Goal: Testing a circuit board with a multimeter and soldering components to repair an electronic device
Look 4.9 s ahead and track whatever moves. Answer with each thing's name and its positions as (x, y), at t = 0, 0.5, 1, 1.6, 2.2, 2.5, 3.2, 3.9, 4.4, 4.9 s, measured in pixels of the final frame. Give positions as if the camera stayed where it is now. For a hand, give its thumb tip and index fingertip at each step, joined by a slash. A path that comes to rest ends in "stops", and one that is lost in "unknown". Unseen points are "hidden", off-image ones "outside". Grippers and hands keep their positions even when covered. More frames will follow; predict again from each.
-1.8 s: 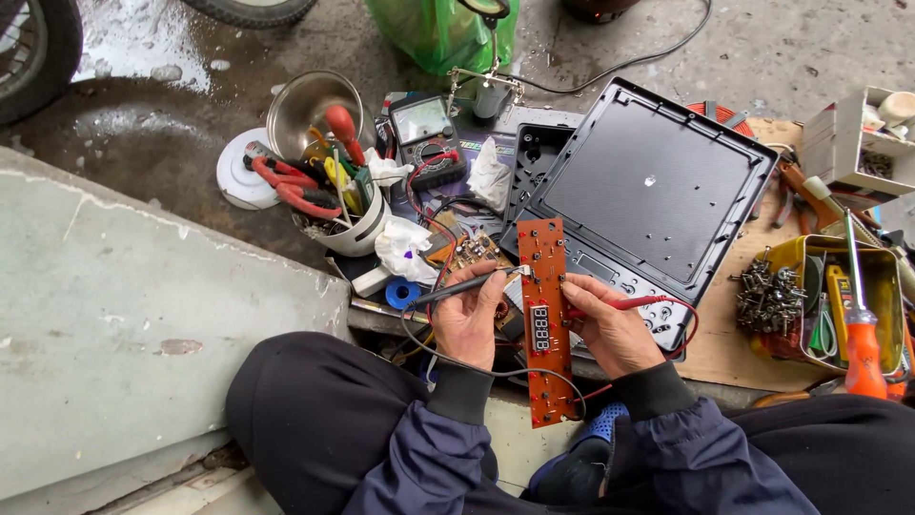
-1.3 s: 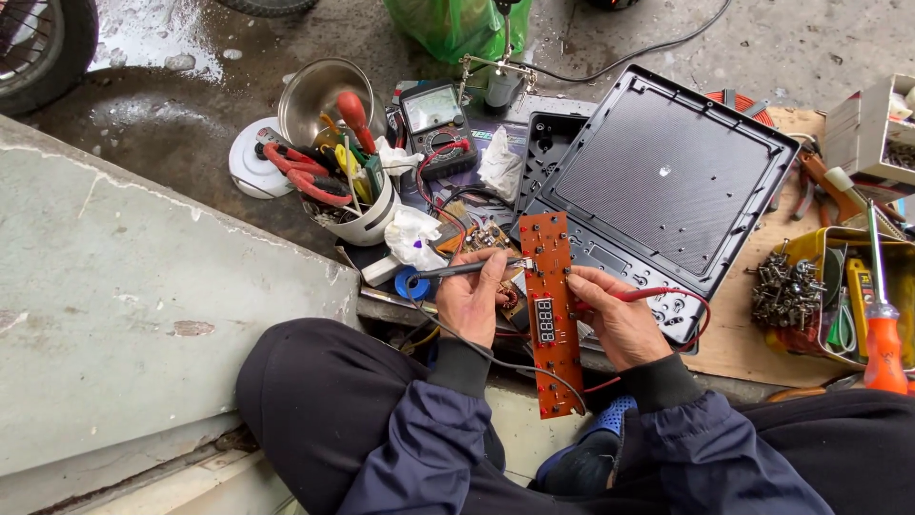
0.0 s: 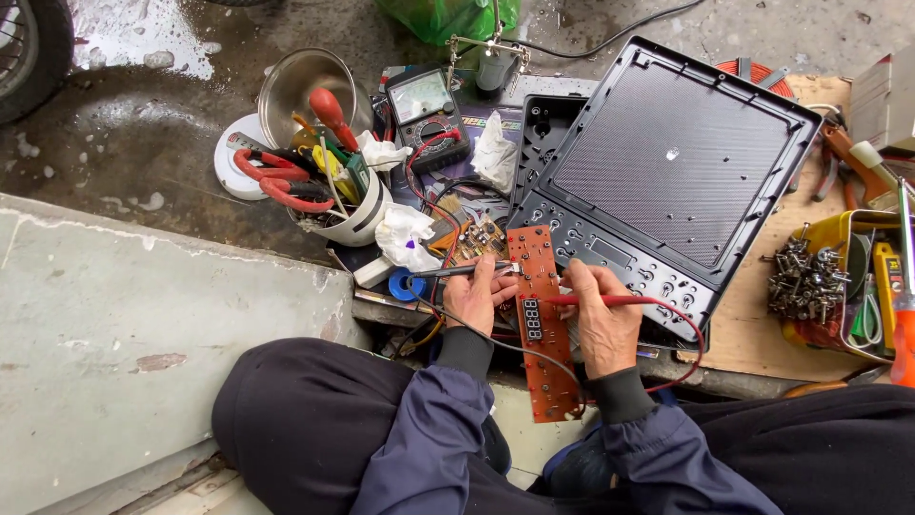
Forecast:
red multimeter probe: (600, 300) (580, 290) (574, 297) (574, 295) (573, 295) (573, 295) (575, 297) (578, 295) stops
black multimeter probe: (460, 270) (459, 268) (453, 265) (454, 251) (453, 247) (455, 241) (454, 248) (454, 243) (462, 238) (462, 238)
left hand: (486, 257)/(489, 260) (486, 256)/(489, 261) (484, 254)/(488, 259) (490, 246)/(491, 254) (487, 243)/(488, 250) (493, 241)/(491, 249) (492, 244)/(491, 252) (490, 241)/(492, 251) (495, 239)/(496, 250) (498, 238)/(498, 250)
right hand: (573, 260)/(567, 275) (541, 275)/(548, 269) (535, 279)/(541, 273) (539, 278)/(544, 274) (541, 278)/(545, 273) (540, 278)/(545, 274) (539, 281)/(542, 275) (543, 282)/(547, 276) (549, 275)/(552, 270) (549, 275)/(553, 270)

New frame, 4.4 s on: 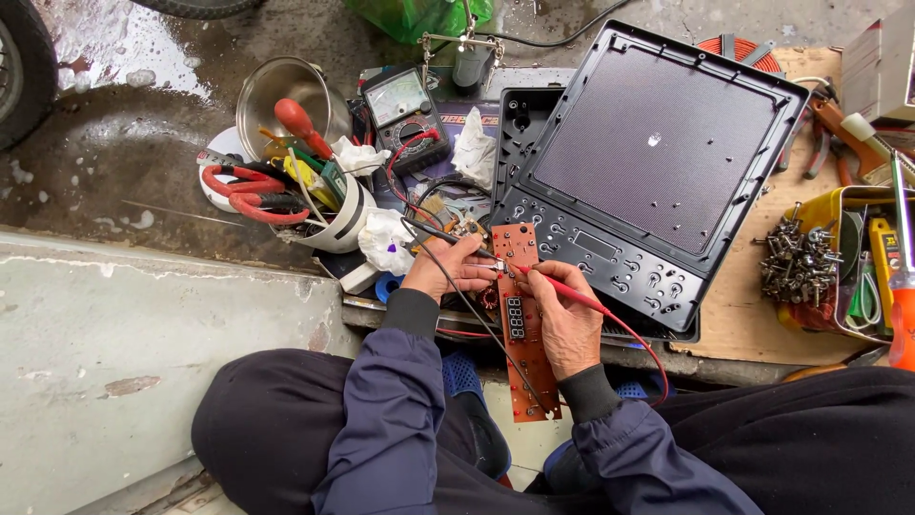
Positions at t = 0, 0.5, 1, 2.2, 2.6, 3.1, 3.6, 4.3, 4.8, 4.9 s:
long orange and green display circuit board: (523, 322) (524, 322) (524, 324) (525, 327) (525, 327) (526, 326) (526, 325) (521, 320) (512, 305) (511, 303)
red multimeter probe: (565, 290) (565, 291) (560, 293) (562, 300) (570, 306) (562, 296) (562, 293) (562, 271) (555, 270) (555, 269)
right hand: (530, 272)/(533, 267) (530, 273)/(534, 267) (526, 278)/(532, 273) (533, 292)/(533, 282) (532, 290)/(530, 279) (525, 281)/(531, 278) (524, 279)/(529, 275) (539, 261)/(538, 262) stops

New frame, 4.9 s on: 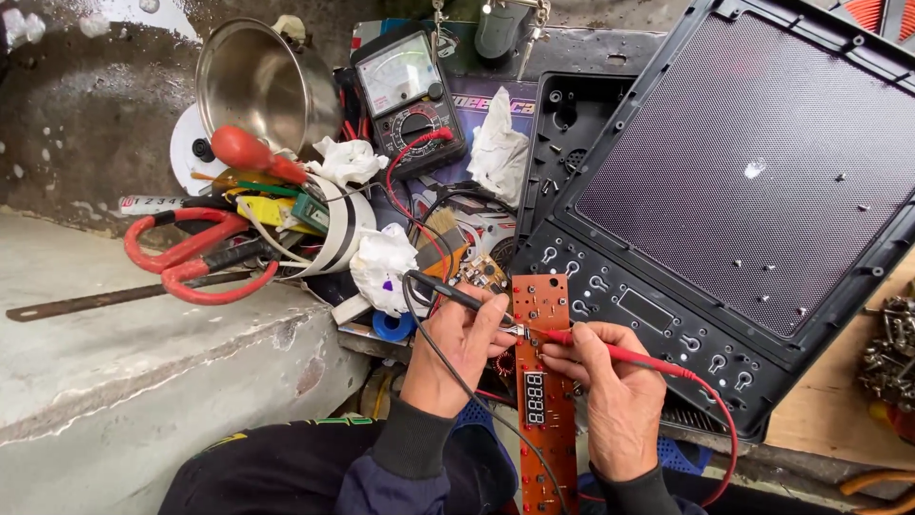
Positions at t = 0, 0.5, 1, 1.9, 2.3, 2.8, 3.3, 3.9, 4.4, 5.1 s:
long orange and green display circuit board: (546, 396) (544, 391) (544, 386) (543, 384) (536, 374) (544, 346) (545, 360) (555, 396) stops
red multimeter probe: (609, 351) (617, 357) (610, 356) (607, 355) (600, 355) (601, 331) (607, 327) (630, 344) (755, 382) outside
black multimeter probe: (453, 293) (469, 291) (483, 282) (477, 292) (471, 292) (483, 293) (487, 299) (474, 313) (420, 335) outside
left hand: (502, 306)/(500, 311) (510, 309)/(508, 316) (511, 307)/(505, 312) (511, 315)/(508, 314) (502, 312)/(502, 312) (515, 297)/(515, 305) (517, 297)/(518, 309) (513, 303)/(509, 299) (399, 296)/(419, 264) outside
right hand: (584, 335)/(577, 333) (579, 338)/(575, 333) (575, 339)/(571, 334) (572, 338)/(568, 334) (568, 338)/(562, 336) (575, 315)/(568, 315) (581, 314)/(578, 312) (609, 325)/(583, 327) (795, 359)/(747, 344) outside

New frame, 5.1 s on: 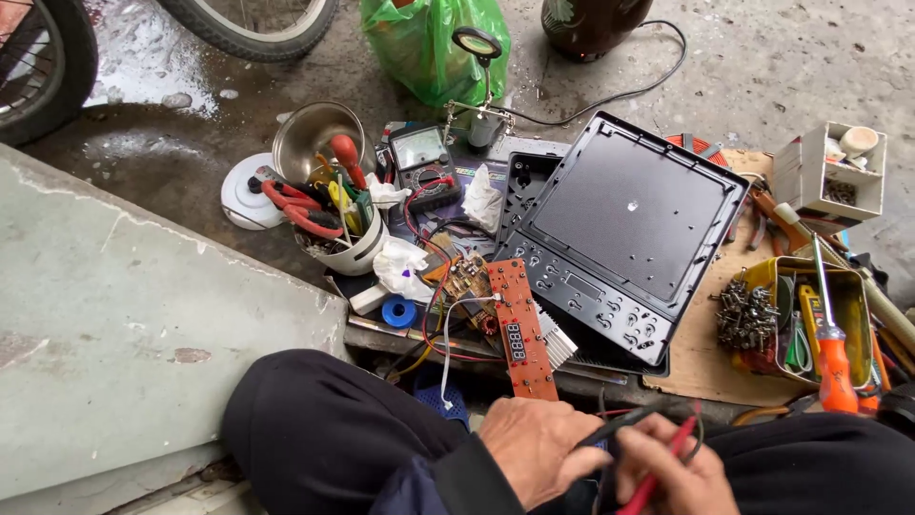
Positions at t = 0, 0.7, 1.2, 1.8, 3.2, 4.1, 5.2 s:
long orange and green display circuit board: (522, 336) (534, 349) (523, 318) (523, 305) (491, 304) (567, 348) (552, 326)
red multimeter probe: (658, 469) (712, 383) (675, 349) stops
black multimeter probe: (615, 426) (685, 327) (716, 339) stops
left hand: (592, 447)/(578, 437) (529, 323)/(477, 281) (508, 307)/(481, 281) (509, 303)/(485, 276) (449, 283)/(423, 281) (543, 327)/(507, 285) (523, 315)/(518, 299)
right hand: (633, 440)/(611, 432) (697, 333)/(691, 363) (622, 331)/(626, 302) (573, 390)/(570, 356) (599, 363)/(592, 355) (577, 383)/(558, 366) (574, 382)/(570, 342)

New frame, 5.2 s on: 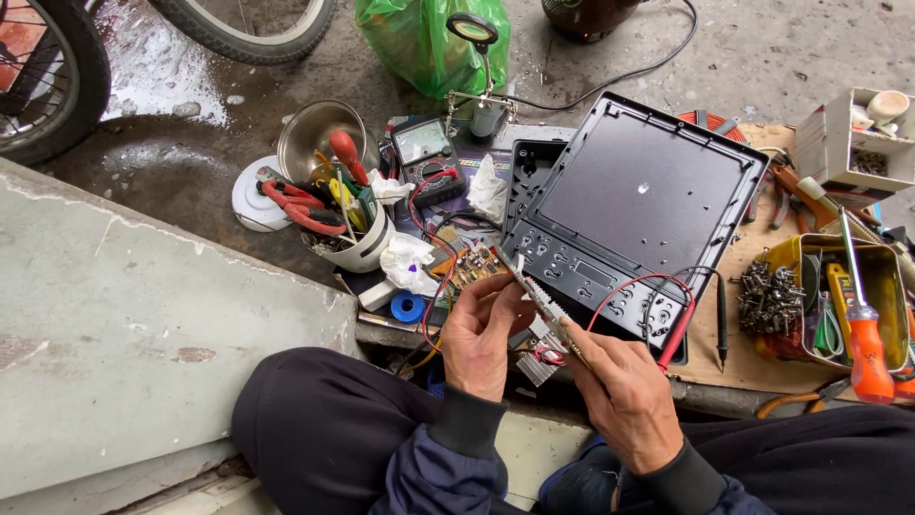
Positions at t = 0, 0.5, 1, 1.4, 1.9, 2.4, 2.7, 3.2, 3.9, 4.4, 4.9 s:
long orange and green display circuit board: (546, 308) (542, 316) (543, 318) (543, 319) (544, 321) (539, 320) (520, 312) (542, 240) (507, 195) (523, 227) (525, 239)
left hand: (515, 297)/(511, 282) (506, 305)/(503, 286) (507, 305)/(506, 300) (510, 308)/(509, 304) (511, 310)/(509, 308) (507, 308)/(503, 305) (495, 295)/(509, 268) (525, 197)/(546, 188) (498, 140)/(515, 131) (518, 163)/(539, 165) (517, 175)/(536, 175)
right hand: (570, 363)/(564, 322) (573, 378)/(576, 323) (575, 376)/(583, 327) (579, 377)/(586, 330) (579, 378)/(587, 331) (572, 379)/(578, 327) (558, 381)/(568, 322) (864, 315)/outside outside (732, 514)/outside outside

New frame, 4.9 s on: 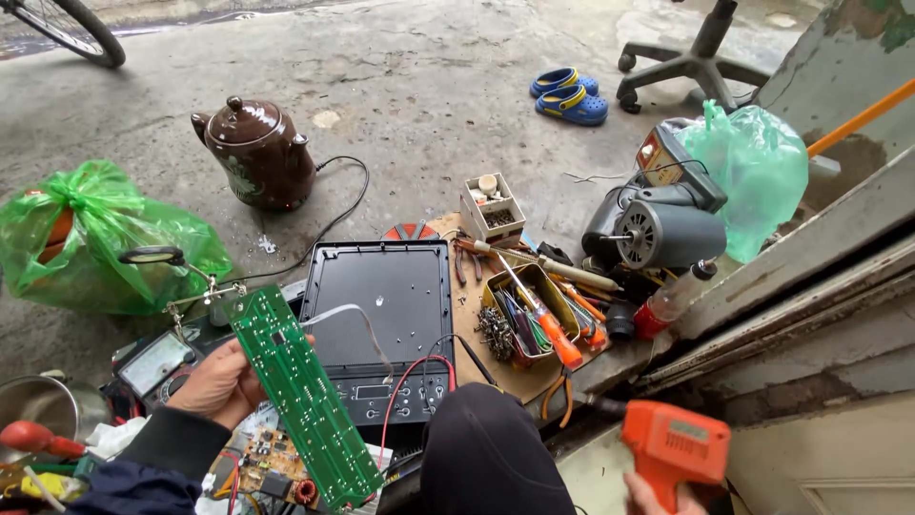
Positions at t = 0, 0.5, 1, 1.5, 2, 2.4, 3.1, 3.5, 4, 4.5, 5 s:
long orange and green display circuit board: (303, 398) (291, 395) (307, 396) (316, 389) (323, 387) (361, 405) (376, 434) (381, 434) (382, 430) (375, 432) (373, 432)
orange soldering gun: (672, 446) (561, 202) (547, 198) (543, 200) (547, 198) (583, 247) (495, 389) (491, 392) (474, 390) (454, 385) (446, 380)
left hand: (264, 345)/(286, 335) (266, 363)/(293, 357) (290, 379)/(315, 376) (302, 370)/(319, 363) (300, 361)/(324, 355) (325, 337)/(349, 332) (331, 369)/(350, 358) (333, 369)/(349, 358) (339, 370)/(345, 360) (330, 370)/(341, 363) (327, 370)/(337, 364)
right hand: (634, 480)/(644, 469) (541, 230)/(548, 243) (531, 226)/(537, 238) (529, 229)/(537, 241) (532, 225)/(540, 236) (566, 276)/(566, 273) (468, 425)/(464, 421) (467, 427)/(463, 423) (457, 425)/(454, 417) (443, 421)/(440, 425) (439, 418)/(441, 435)

